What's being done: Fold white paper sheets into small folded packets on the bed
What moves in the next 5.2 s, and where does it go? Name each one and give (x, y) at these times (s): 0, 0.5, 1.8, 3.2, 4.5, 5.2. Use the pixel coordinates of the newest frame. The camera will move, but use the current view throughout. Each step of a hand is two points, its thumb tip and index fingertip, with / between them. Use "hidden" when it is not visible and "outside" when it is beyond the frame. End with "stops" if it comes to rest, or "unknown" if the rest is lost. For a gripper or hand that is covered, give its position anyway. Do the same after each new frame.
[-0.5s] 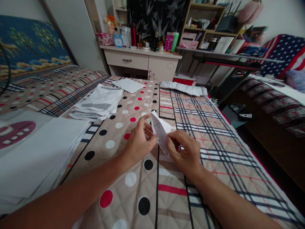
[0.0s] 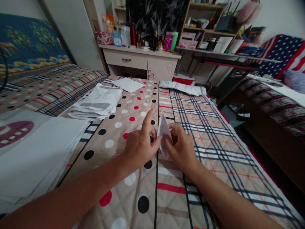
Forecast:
folded white paper: (163, 132) (167, 136) (164, 136) (160, 150) (159, 137) (160, 139)
left hand: (159, 137)/(156, 112) (156, 144)/(163, 141) (162, 145)/(160, 145) (158, 152)/(157, 152) (161, 142)/(158, 139) (161, 156)/(157, 153)
right hand: (166, 137)/(166, 129) (167, 139)/(166, 130) (166, 133)/(164, 139) (167, 173)/(166, 174) (162, 142)/(161, 148) (165, 141)/(167, 147)

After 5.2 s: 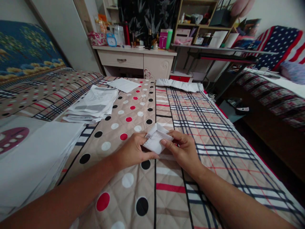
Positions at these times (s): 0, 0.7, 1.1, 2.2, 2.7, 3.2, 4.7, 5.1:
folded white paper: (157, 138) (157, 136) (158, 139) (155, 141) (155, 142) (161, 144) (160, 130) (155, 129)
left hand: (159, 156)/(155, 152) (159, 147)/(154, 145) (159, 144)/(155, 148) (159, 142)/(152, 131) (159, 142)/(156, 132) (157, 137)/(155, 136) (152, 136)/(146, 125) (147, 126)/(146, 124)
right hand: (162, 140)/(164, 146) (160, 139)/(164, 143) (165, 135)/(166, 139) (161, 139)/(160, 131) (161, 138)/(162, 139) (166, 134)/(167, 135) (171, 129)/(173, 131) (157, 142)/(162, 145)

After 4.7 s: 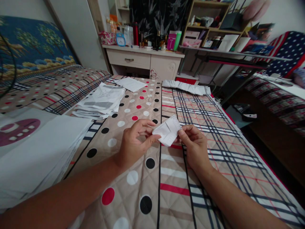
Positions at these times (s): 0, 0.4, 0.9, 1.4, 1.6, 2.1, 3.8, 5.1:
folded white paper: (167, 131) (162, 129) (154, 138) (161, 134) (163, 131) (167, 138) (143, 144) (152, 139)
left hand: (159, 136)/(153, 125) (155, 126)/(153, 124) (155, 128)/(154, 137) (157, 129)/(157, 133) (158, 131)/(159, 131) (158, 140)/(167, 138) unknown
right hand: (178, 130)/(180, 133) (163, 142)/(168, 146) (169, 144)/(168, 145) (164, 149)/(165, 139) (170, 137)/(169, 134) (169, 139)/(168, 136) (156, 165)/(157, 163) (168, 138)/(168, 145)

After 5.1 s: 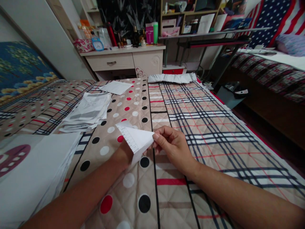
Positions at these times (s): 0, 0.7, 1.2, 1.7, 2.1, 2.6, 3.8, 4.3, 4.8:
folded white paper: (137, 139) (147, 130) (146, 127) (141, 132) (144, 134) (147, 129) (154, 142) (155, 138) (151, 143)
right hand: (153, 134)/(155, 141) (159, 127)/(163, 133) (156, 129)/(158, 134) (158, 129)/(157, 131) (159, 128)/(160, 128) (148, 142)/(154, 117) (156, 133)/(156, 131) (161, 124)/(158, 130) (154, 134)/(155, 135)

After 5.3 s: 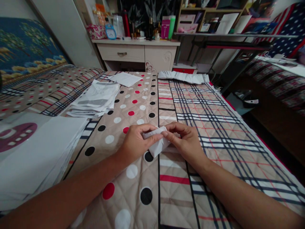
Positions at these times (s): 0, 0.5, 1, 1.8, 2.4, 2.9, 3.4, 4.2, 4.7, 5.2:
folded white paper: (157, 140) (157, 127) (156, 131) (161, 130) (162, 135) (162, 130) (167, 126) (158, 126) (163, 123) (157, 127)
left hand: (163, 135)/(160, 135) (161, 133)/(158, 131) (160, 133)/(151, 123) (158, 129)/(159, 126) (158, 132)/(161, 127) (164, 137)/(159, 124) (161, 135)/(156, 123) (147, 118)/(148, 124) (153, 120)/(161, 126) (158, 130)/(156, 132)
right hand: (162, 132)/(163, 132) (162, 133)/(164, 132) (163, 134)/(171, 130) (165, 129)/(169, 124) (168, 128)/(173, 128) (171, 126)/(171, 127) (175, 122)/(177, 124) (166, 130)/(170, 138) (172, 132)/(168, 135) (171, 125)/(172, 117)

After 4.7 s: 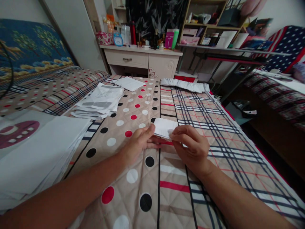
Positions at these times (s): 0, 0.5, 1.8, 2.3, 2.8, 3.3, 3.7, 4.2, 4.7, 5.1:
folded white paper: (165, 128) (159, 132) (160, 134) (162, 142) (159, 138) (156, 148) stops
left hand: (156, 125)/(163, 132) (160, 136)/(157, 137) (156, 135)/(154, 115) (161, 136)/(158, 127) (156, 130)/(158, 128) (159, 144)/(162, 130) (154, 160)/(154, 147) (150, 149)/(153, 138) (152, 145)/(157, 133) (150, 143)/(152, 145)
right hand: (174, 138)/(170, 141) (173, 131)/(174, 123) (166, 131)/(173, 128) (167, 136)/(172, 136) (165, 137)/(165, 140) (162, 143)/(163, 134) (154, 160)/(157, 154) (160, 152)/(165, 143) (160, 150)/(165, 143) (164, 149)/(163, 151)

